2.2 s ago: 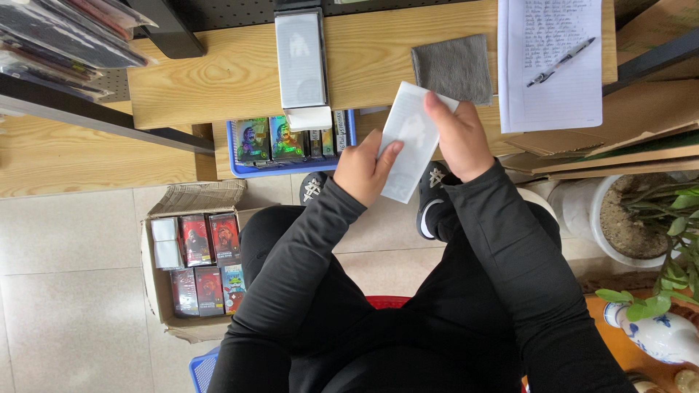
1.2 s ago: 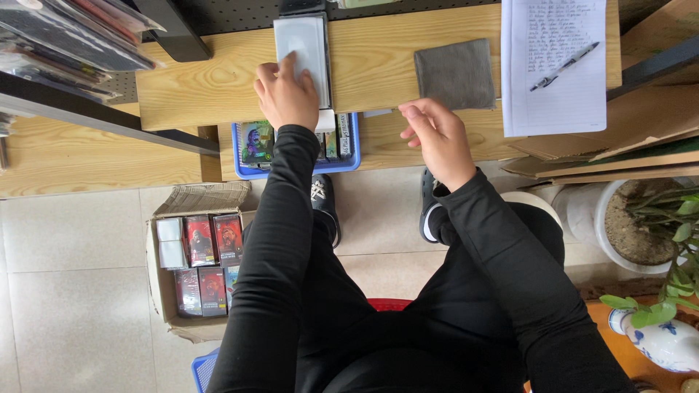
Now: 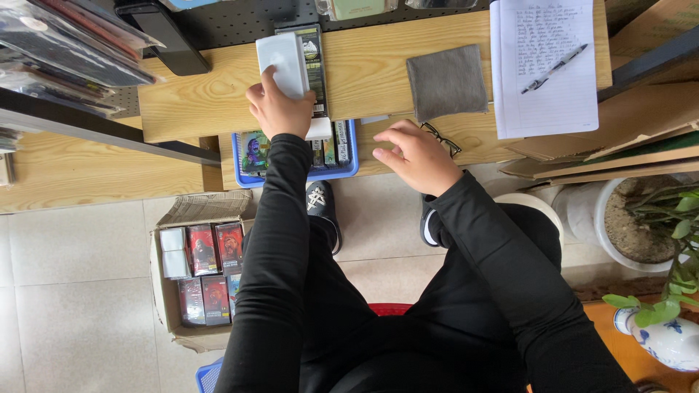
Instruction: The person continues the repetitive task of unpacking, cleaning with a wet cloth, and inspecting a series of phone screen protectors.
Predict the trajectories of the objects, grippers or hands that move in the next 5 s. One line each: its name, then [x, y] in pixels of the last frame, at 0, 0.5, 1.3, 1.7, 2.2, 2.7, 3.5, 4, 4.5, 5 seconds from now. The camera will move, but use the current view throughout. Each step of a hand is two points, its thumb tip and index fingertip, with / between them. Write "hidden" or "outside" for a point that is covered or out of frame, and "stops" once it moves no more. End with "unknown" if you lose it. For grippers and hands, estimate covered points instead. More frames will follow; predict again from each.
stack of white-sleeved screen protectors: [284, 72] [336, 70] [373, 82] [374, 88] [332, 138] [358, 135] [360, 128] [356, 127] stops
left hand: [309, 101]/[275, 76] [352, 116]/[315, 74] [364, 101]/[355, 78] [368, 108]/[359, 93] [328, 157]/[370, 115] [351, 147]/[355, 115] [345, 139]/[349, 123] [334, 131]/[346, 115] [343, 126]/[352, 128] [343, 123]/[357, 133]
right hand: [378, 157]/[378, 145] [377, 131]/[372, 116] [387, 98]/[388, 89] [389, 106]/[388, 99] [367, 160]/[366, 164] [382, 133]/[392, 131] [386, 119]/[397, 119] [387, 116]/[395, 118] [382, 125]/[391, 123] [376, 131]/[386, 132]

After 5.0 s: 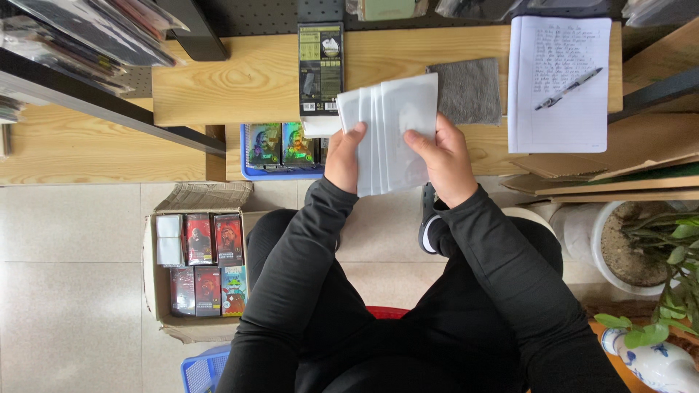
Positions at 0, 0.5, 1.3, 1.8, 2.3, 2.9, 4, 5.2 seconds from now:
stack of white-sleeved screen protectors: [389, 133] [391, 133] [396, 125] [391, 135] [395, 130] [409, 98] [351, 100] [359, 216]
black and green screen protector box: [321, 70] [321, 70] [321, 70] [321, 70] [321, 70] [321, 70] [321, 70] [274, 154]
left hand: [367, 123]/[379, 134] [376, 122]/[382, 136] [360, 117]/[369, 130] [376, 127]/[379, 141] [359, 113]/[371, 113] [398, 110]/[392, 90] [385, 101]/[335, 87] [284, 230]/[253, 181]
right hand: [402, 134]/[411, 136] [409, 131]/[417, 135] [432, 117]/[434, 117] [409, 132]/[411, 130] [413, 128]/[414, 126] [411, 109]/[414, 98] [367, 133]/[372, 125] [350, 237]/[357, 227]

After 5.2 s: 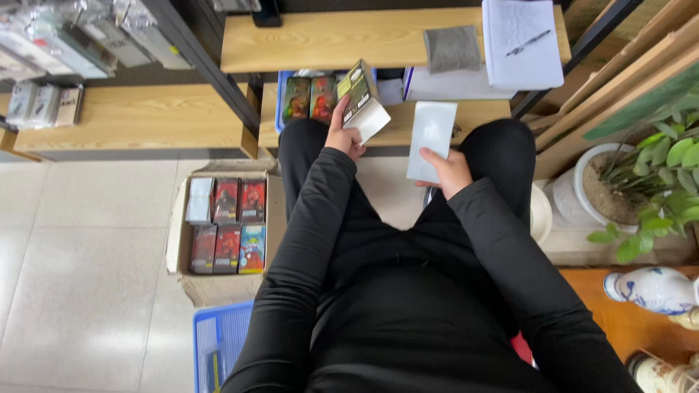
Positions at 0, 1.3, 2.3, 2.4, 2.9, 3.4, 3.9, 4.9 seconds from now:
stack of white-sleeved screen protectors: [431, 141] [418, 257] [451, 304] [456, 310] [461, 315] [461, 318] [459, 319] [438, 275]
black and green screen protector box: [359, 98] [386, 131] [397, 151] [399, 160] [398, 173] [402, 176] [403, 178] [400, 167]
left hand: [362, 145]/[348, 100] [391, 231]/[373, 173] [397, 272]/[380, 222] [403, 283]/[381, 230] [427, 311]/[408, 264] [435, 318]/[407, 261] [436, 327]/[408, 267] [405, 259]/[401, 215]
right hand: [421, 154]/[424, 156] [415, 272]/[410, 284] [469, 322]/[445, 334] [475, 324]/[446, 338] [484, 327]/[452, 346] [481, 333]/[449, 352] [477, 338]/[446, 354] [451, 272]/[448, 262]

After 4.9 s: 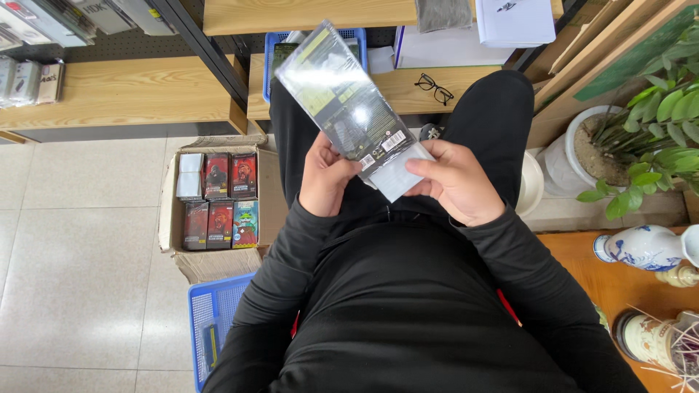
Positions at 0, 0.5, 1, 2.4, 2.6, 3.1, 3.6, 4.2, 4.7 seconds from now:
stack of white-sleeved screen protectors: [398, 175] [414, 148] hidden hidden hidden hidden hidden hidden hidden
black and green screen protector box: [344, 100] [343, 133] [342, 143] [346, 137] [346, 140] [340, 132] [354, 94] outside outside
black and clear pen: [510, 5] [510, 5] [510, 5] [510, 5] [510, 5] [510, 5] [510, 5] [510, 5] [528, 13]
left hand: [364, 168]/[350, 127] [384, 174]/[372, 141] [389, 184]/[381, 151] [387, 170]/[380, 150] [390, 170]/[380, 149] [387, 166]/[372, 148] [342, 107]/[349, 83] [290, 10]/[327, 3] [329, 23]/[327, 5]
right hand: [406, 165]/[404, 162] [410, 148]/[418, 130] [410, 157]/[412, 149] [413, 158]/[422, 144] [416, 157]/[423, 149] [397, 162]/[405, 146] [402, 123]/[402, 125] [476, 17]/[477, 6] [523, 2]/outside

